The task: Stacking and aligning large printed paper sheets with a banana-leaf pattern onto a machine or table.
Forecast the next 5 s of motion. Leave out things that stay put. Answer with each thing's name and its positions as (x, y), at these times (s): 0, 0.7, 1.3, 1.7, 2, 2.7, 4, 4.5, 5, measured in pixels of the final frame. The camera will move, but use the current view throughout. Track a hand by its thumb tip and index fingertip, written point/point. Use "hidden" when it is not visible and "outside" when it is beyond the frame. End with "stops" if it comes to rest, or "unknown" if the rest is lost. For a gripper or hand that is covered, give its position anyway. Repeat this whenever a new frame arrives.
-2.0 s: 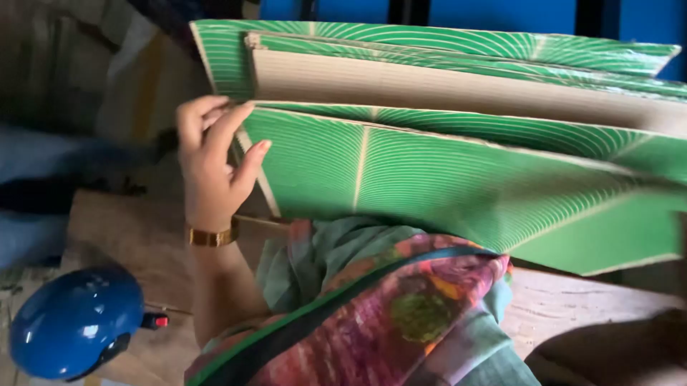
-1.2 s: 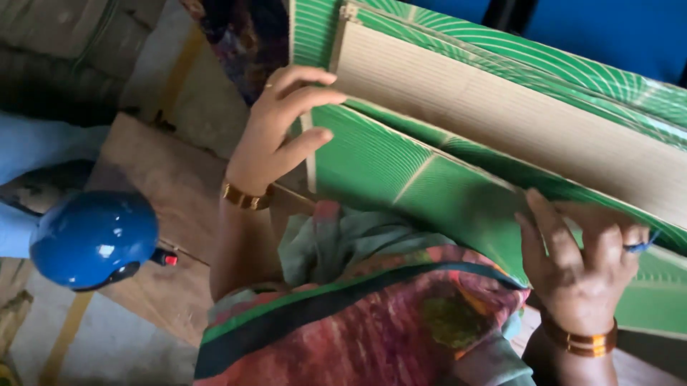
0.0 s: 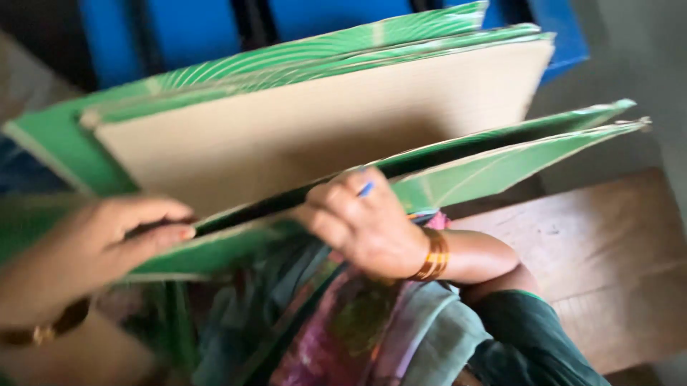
green leaf-print sheet: (397, 204) (432, 230) (403, 219) (386, 219) (385, 206) (375, 200) (334, 215) (346, 152) (356, 98)
green leaf-print sheet: hidden hidden hidden hidden hidden hidden (443, 137) (341, 149) (457, 220)
green leaf-print sheet: (419, 159) (345, 134) (345, 134) (345, 134) (345, 134) (345, 134) (345, 134) hidden hidden
left hand: (192, 239)/(187, 230) (134, 206)/(142, 186) (218, 284)/(251, 260) (189, 275)/(218, 244) (175, 276)/(214, 246) (187, 244)/(206, 227) (263, 235)/(277, 171) (59, 173)/(169, 147) (134, 191)/(143, 187)
right hand: (324, 249)/(296, 209) (344, 290)/(327, 283) (401, 232)/(396, 226) (579, 143)/(579, 135) (581, 134)/(578, 128) (550, 130)/(575, 124) unknown

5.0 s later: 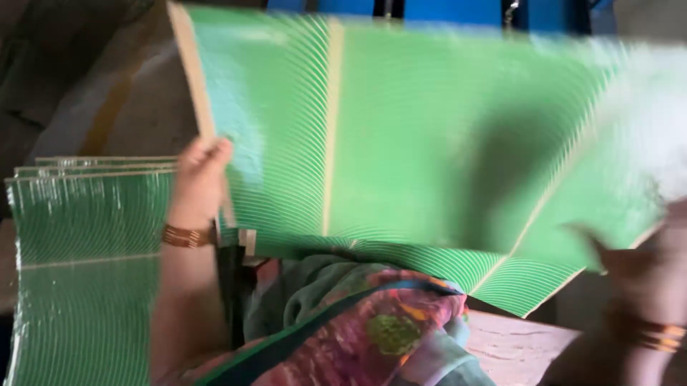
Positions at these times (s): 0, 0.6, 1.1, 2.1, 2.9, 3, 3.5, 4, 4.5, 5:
green leaf-print sheet: (440, 145) outside (464, 8) outside (498, 23) (506, 3) outside (479, 9) (468, 26) (466, 32)
green leaf-print sheet: (483, 273) (445, 177) (461, 185) (420, 167) (414, 183) (416, 183) (415, 184) (416, 192) stops
left hand: (232, 146)/(237, 147) (360, 75)/(342, 37) (367, 107)/(351, 89) (256, 103)/(247, 99) (290, 140)/(245, 110) (290, 140)/(246, 110) (292, 137)/(248, 104) (294, 134)/(251, 106) (295, 134)/(248, 110) (279, 142)/(266, 136)
right hand: (546, 234)/(593, 182) (547, 13)/outside (497, 50)/(469, 30) outside (583, 49)/(556, 37) (596, 28)/(570, 15) outside (520, 37)/(497, 21) (512, 80)/(476, 50) (477, 97)/(475, 58)

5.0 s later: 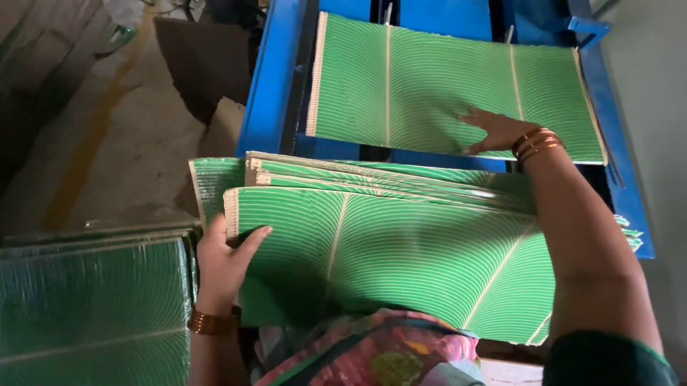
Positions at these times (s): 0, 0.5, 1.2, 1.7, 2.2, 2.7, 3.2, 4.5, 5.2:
green leaf-print sheet: (451, 91) (454, 89) (452, 69) (461, 21) stops
green leaf-print sheet: (413, 263) (410, 265) (421, 257) (418, 252) (424, 182) (501, 198) (549, 172) (448, 82) (438, 96)
green leaf-print sheet: hidden hidden hidden hidden hidden (311, 246) (311, 246) (430, 256) (424, 253)
left hand: (266, 230)/(251, 222) (255, 246)/(254, 231) (265, 248)/(259, 240) (271, 244)/(269, 231) (228, 198)/(218, 172) (285, 193)/(247, 159) (279, 208)/(249, 183) (281, 201)/(269, 200) (283, 209)/(277, 195)
right hand: (465, 156)/(460, 114) (488, 142)/(484, 106) (434, 126)/(451, 79) (455, 114)/(448, 86) (451, 304)/(433, 249) (545, 251)/(541, 239) (607, 247)/(604, 236) (476, 134)/(445, 102) (431, 137)/(437, 97)

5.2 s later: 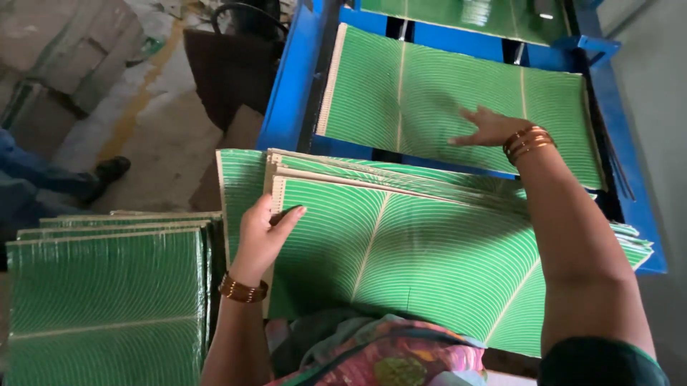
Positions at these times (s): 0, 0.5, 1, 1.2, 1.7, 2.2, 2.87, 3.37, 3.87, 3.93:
green leaf-print sheet: (440, 263) (443, 258) (437, 251) (441, 248) (447, 245) (557, 205) outside outside outside outside
green leaf-print sheet: hidden hidden hidden hidden hidden (375, 253) (431, 252) (465, 278) (456, 274) (453, 274)
left hand: (302, 211)/(297, 197) (301, 216)/(299, 206) (286, 201)/(288, 191) (276, 188)/(279, 176) (279, 132)/(307, 125) (348, 208)/(354, 182) (370, 214)/(364, 188) (402, 216)/(381, 212) (406, 221)/(379, 215) (401, 222)/(379, 213)
right hand: (451, 147)/(459, 109) (428, 143)/(438, 105) (458, 262)/(454, 209) (439, 338)/(431, 282) (426, 314)/(429, 286) (521, 264)/(524, 245) outside unknown

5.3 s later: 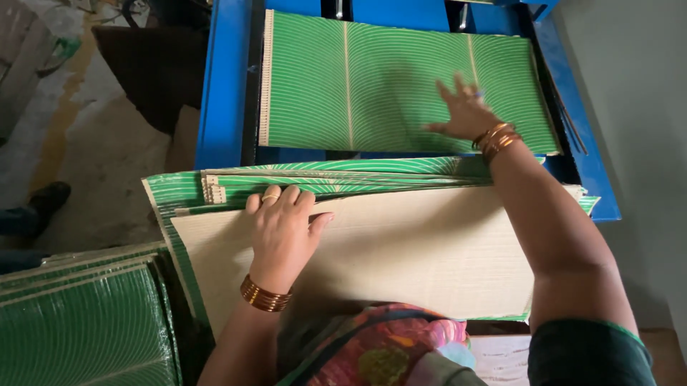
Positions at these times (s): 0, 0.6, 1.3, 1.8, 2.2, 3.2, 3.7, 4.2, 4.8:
green leaf-print sheet: (408, 88) (371, 121) (371, 121) (371, 121) hidden hidden hidden hidden hidden
green leaf-print sheet: (392, 257) (369, 284) (428, 314) (436, 307) (410, 341) (429, 340) (450, 229) (486, 30) (440, 74)
green leaf-print sheet: hidden (345, 194) (394, 269) (413, 227) (443, 224) (262, 165) (195, 143) (219, 277) (225, 268)
left hand: (331, 216)/(308, 210) (314, 232)/(291, 224) (245, 313)/(295, 271) (322, 236)/(344, 176) (300, 206)/(286, 122) unknown
right hand: (420, 134)/(425, 90) (447, 157)/(440, 120) (510, 285)/(513, 228) (513, 286)/(507, 256) (547, 344)/(531, 318) (586, 325)/(560, 302) unknown

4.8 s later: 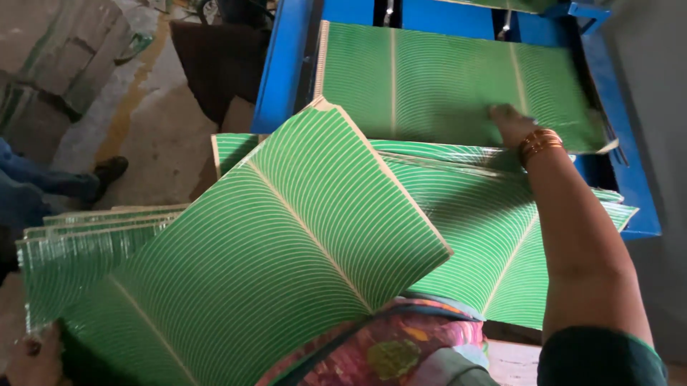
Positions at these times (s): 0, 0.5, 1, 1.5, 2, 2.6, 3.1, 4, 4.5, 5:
green leaf-print sheet: (456, 88) (360, 66) stops
green leaf-print sheet: (242, 263) (261, 254) (390, 173) (478, 163) (562, 153) (575, 178) (580, 183) (527, 31) (446, 50) (439, 64)
green leaf-print sheet: (472, 236) (472, 236) (472, 236) (472, 236) (339, 249) (387, 229) (375, 226) (429, 242) (428, 231) (428, 232)
left hand: (56, 323)/(50, 336) (38, 328)/(41, 331) (189, 185)/(178, 159) (270, 158)/(247, 129) (256, 150)/(231, 155) (269, 220)/(251, 195) (251, 210)/(220, 183) (292, 213)/(272, 208) stops
right hand: (495, 128)/(498, 106) (520, 96)/(534, 53) (430, 252)/(399, 232) unknown

